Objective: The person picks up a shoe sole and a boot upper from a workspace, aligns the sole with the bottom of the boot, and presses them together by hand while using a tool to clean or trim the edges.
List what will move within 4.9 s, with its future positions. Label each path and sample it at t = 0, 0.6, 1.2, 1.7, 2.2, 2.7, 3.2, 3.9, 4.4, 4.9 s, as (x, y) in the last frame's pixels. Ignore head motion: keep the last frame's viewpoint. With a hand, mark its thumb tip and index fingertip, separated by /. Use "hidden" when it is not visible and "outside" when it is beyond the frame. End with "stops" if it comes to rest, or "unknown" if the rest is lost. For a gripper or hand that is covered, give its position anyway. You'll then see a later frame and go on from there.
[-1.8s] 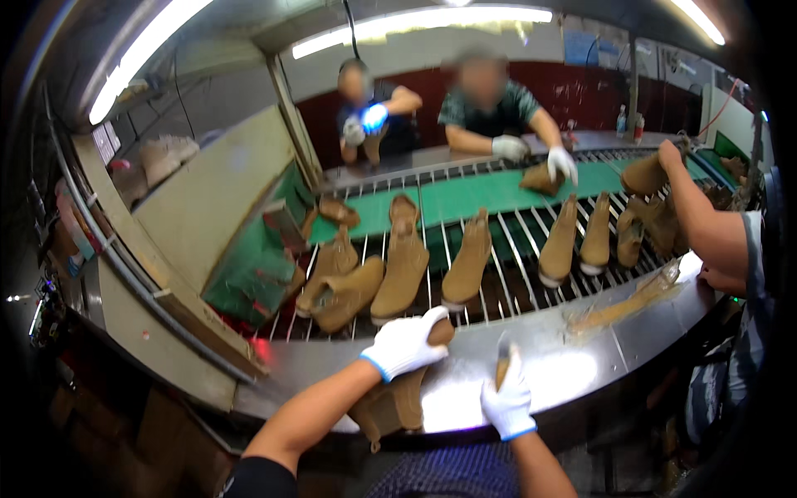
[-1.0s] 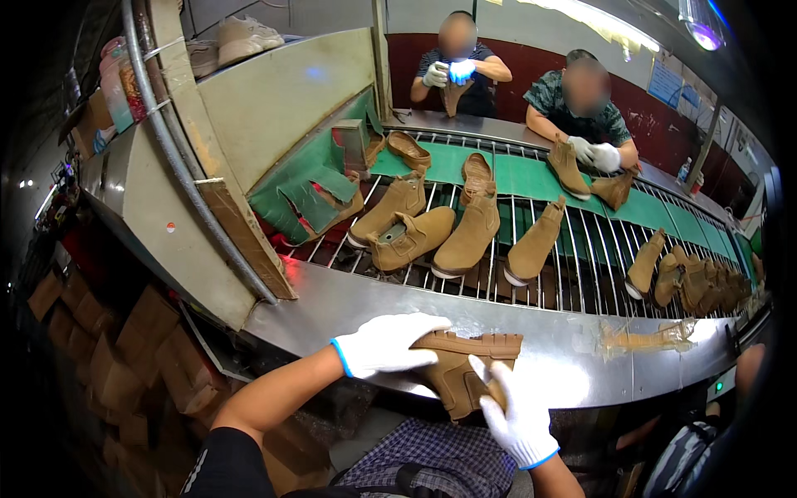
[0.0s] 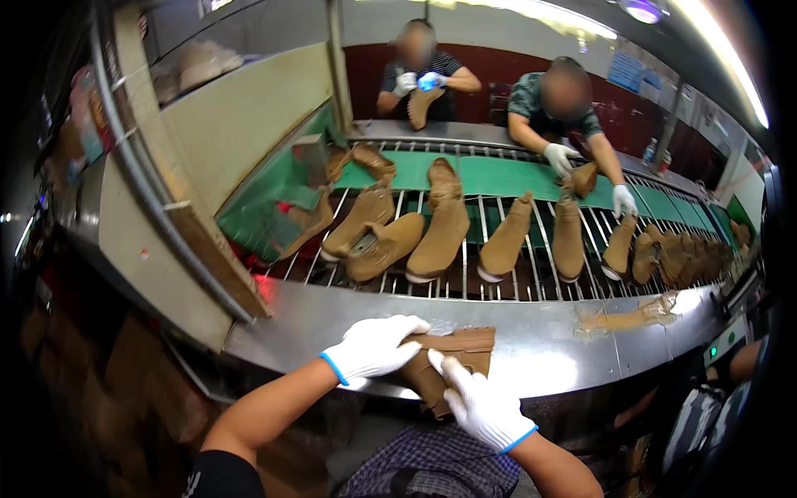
tan boot with attached lug sole: (446, 365) (426, 373) (430, 374) (426, 361) (402, 438) (406, 441) (422, 428) (425, 414) (431, 399) (634, 258)
wooden-handled knife: (446, 373) (509, 367) (513, 374) (543, 368) stops
left hand: (419, 349)/(422, 329) (472, 373)/(481, 321) (469, 369)/(479, 321) (367, 375)/(342, 327) (406, 352)/(412, 354) (439, 355)/(440, 354) (435, 339)/(444, 335) (459, 356)/(439, 323) (407, 317)/(423, 320) (342, 348)/(335, 333)
right hand: (450, 399)/(448, 367) (479, 385)/(491, 362) (479, 394)/(489, 364) (500, 334)/(505, 316) (446, 442)/(438, 430) (446, 403)/(456, 387) (453, 377)/(454, 364) (433, 440)/(453, 413) (459, 414)/(445, 398) (665, 275)/(649, 271)

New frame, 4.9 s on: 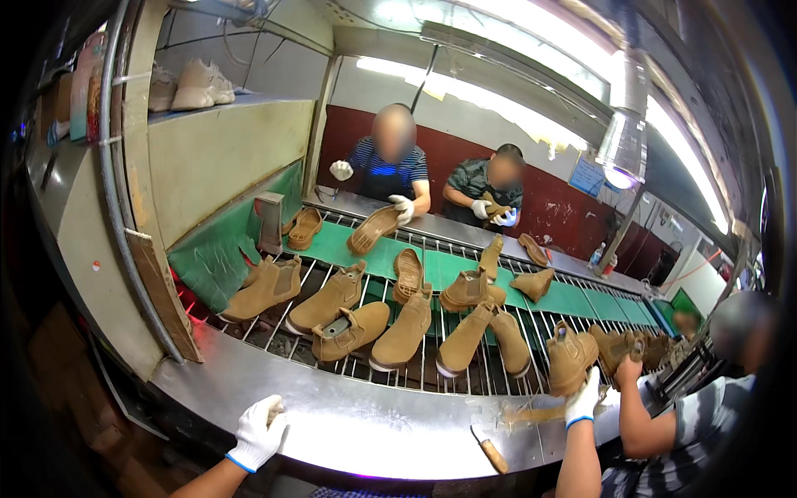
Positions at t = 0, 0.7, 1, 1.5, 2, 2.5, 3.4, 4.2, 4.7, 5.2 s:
tan boot with attached lug sole: (570, 359) (553, 345) (553, 345) (553, 345) (553, 345) (553, 345) hidden hidden hidden hidden
brown rubber sole: (407, 274) (399, 269) (415, 271) (399, 268) (362, 295) (324, 416) (324, 416) (315, 415) (322, 461) (367, 482)
brown rubber sole: hidden hidden hidden (365, 258) (341, 262) (232, 383) (205, 376) stops
tan suede boot upper: (512, 344) (512, 344) (512, 344) (512, 344) (512, 344) (512, 344) (520, 343) (381, 494) outside outside
left hand: (287, 419)/(280, 403) (285, 427)/(279, 411) (288, 426)/(280, 409) (288, 427)/(280, 411) (283, 431)/(276, 407) (217, 389)/(211, 364) (296, 422)/(290, 407) (318, 362)/(307, 350) (331, 440)/(346, 407) (390, 454)/(403, 457)
right hand: (600, 373)/(584, 369) (402, 293)/(411, 275) (400, 306)/(402, 278) (368, 289)/(370, 281) (363, 328)/(363, 324) (366, 441)/(370, 417) (537, 352)/(549, 345) (403, 495)/(416, 484) outside/(378, 497) outside

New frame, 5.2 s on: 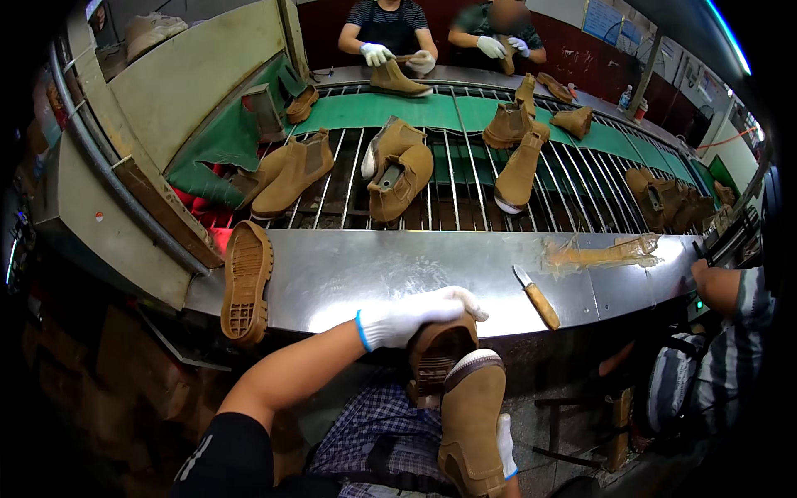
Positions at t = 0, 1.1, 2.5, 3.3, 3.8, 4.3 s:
brown rubber sole: (440, 357) (444, 374) (446, 385) (442, 393) (389, 320) (387, 319)
tan suede boot upper: (473, 421) (446, 445) (447, 445) (454, 436) (396, 365) (392, 364)
left hand: (460, 312)/(475, 315) (468, 334)/(488, 335) (478, 353)/(496, 358) (464, 350)/(485, 359) (396, 280)/(419, 294) (389, 284)/(415, 295)
right hand: (507, 412)/(466, 408) (472, 441)/(443, 439) (477, 436)/(446, 432) (477, 435)/(451, 437) (440, 388)/(441, 381) (541, 303)/(540, 294)

